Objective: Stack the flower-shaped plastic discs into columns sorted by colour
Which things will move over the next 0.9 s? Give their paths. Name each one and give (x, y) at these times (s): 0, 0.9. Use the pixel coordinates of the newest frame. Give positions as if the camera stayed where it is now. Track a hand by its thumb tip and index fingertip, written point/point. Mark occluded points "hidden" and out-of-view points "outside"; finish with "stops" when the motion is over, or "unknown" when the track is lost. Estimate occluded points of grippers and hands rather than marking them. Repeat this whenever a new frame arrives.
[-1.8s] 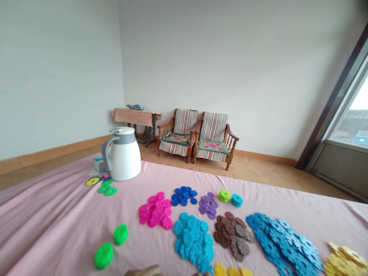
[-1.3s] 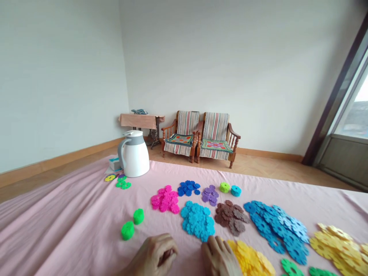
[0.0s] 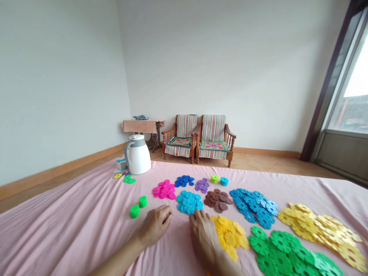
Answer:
right hand: (200, 225)/(192, 225) (207, 209)/(205, 213)

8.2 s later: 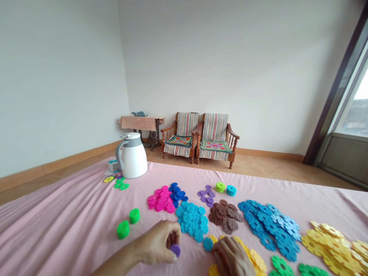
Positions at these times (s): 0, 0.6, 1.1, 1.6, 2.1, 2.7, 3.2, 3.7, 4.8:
stack of purple discs: (175, 251) (175, 252) (175, 251) (174, 252) (170, 253) stops
left hand: (173, 265)/(178, 251) (170, 269)/(180, 250) (166, 265)/(179, 249) (168, 267)/(177, 253) (163, 266)/(173, 254) (164, 267)/(173, 254) (163, 263)/(172, 253) (163, 267)/(172, 252) (163, 267)/(172, 252)

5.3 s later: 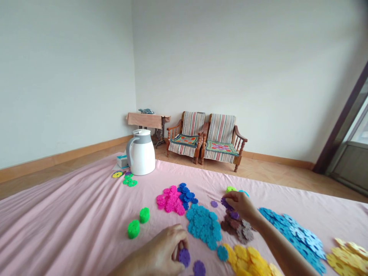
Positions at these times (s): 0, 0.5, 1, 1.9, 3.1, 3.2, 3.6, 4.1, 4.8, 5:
purple flower disc: (214, 204) (214, 204) (214, 204) (214, 204) (212, 215) (207, 230) (203, 254) (187, 257) (188, 255) (187, 258)
bunch of purple discs: (227, 203) (216, 246) (205, 275) stops
left hand: (177, 272)/(186, 257) (178, 271)/(187, 255) (178, 271)/(187, 256) (178, 272)/(187, 255) (192, 269)/(196, 239) (200, 263)/(201, 232) (205, 264)/(208, 247) (190, 274)/(191, 257) outside/(199, 250) outside/(193, 260)
right hand: (225, 199)/(223, 202) (214, 240)/(209, 241) (239, 211)/(235, 212) (218, 230)/(215, 233) (216, 214)/(216, 216) (212, 227)/(214, 230) (212, 248)/(216, 254) (241, 237)/(238, 241) (236, 241)/(236, 251) (236, 241)/(238, 253)

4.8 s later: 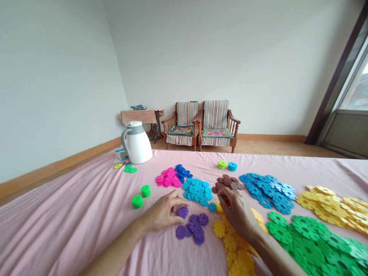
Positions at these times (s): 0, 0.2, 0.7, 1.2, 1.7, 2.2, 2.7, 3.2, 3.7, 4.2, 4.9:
purple flower disc: (181, 232) (181, 232) (181, 232) (181, 232) (181, 232) (181, 232) (180, 233) (181, 212) (181, 213) hidden hidden
left hand: (188, 225)/(191, 208) (189, 224)/(187, 215) (195, 232)/(199, 217) (197, 243)/(199, 228) (179, 218)/(183, 210) (182, 231)/(181, 224) (175, 242)/(183, 232) (175, 217)/(182, 211) (179, 220)/(184, 214) (186, 242)/(187, 237) (175, 239)/(182, 227)

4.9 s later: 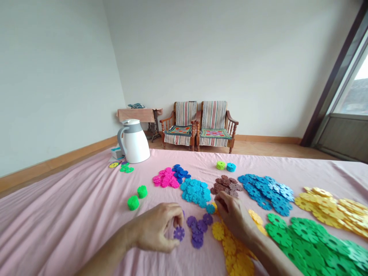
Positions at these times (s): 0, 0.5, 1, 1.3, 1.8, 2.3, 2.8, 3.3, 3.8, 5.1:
purple flower disc: (179, 233) (179, 214) (179, 214) (179, 212) hidden hidden hidden hidden hidden hidden
left hand: (173, 242)/(180, 230) (174, 219)/(179, 211) (174, 219)/(180, 211) (184, 217)/(186, 215) (204, 240)/(207, 224) (191, 231)/(191, 220) (176, 216)/(178, 208) (187, 223)/(194, 219) (192, 228)/(204, 233) (177, 226)/(182, 209)

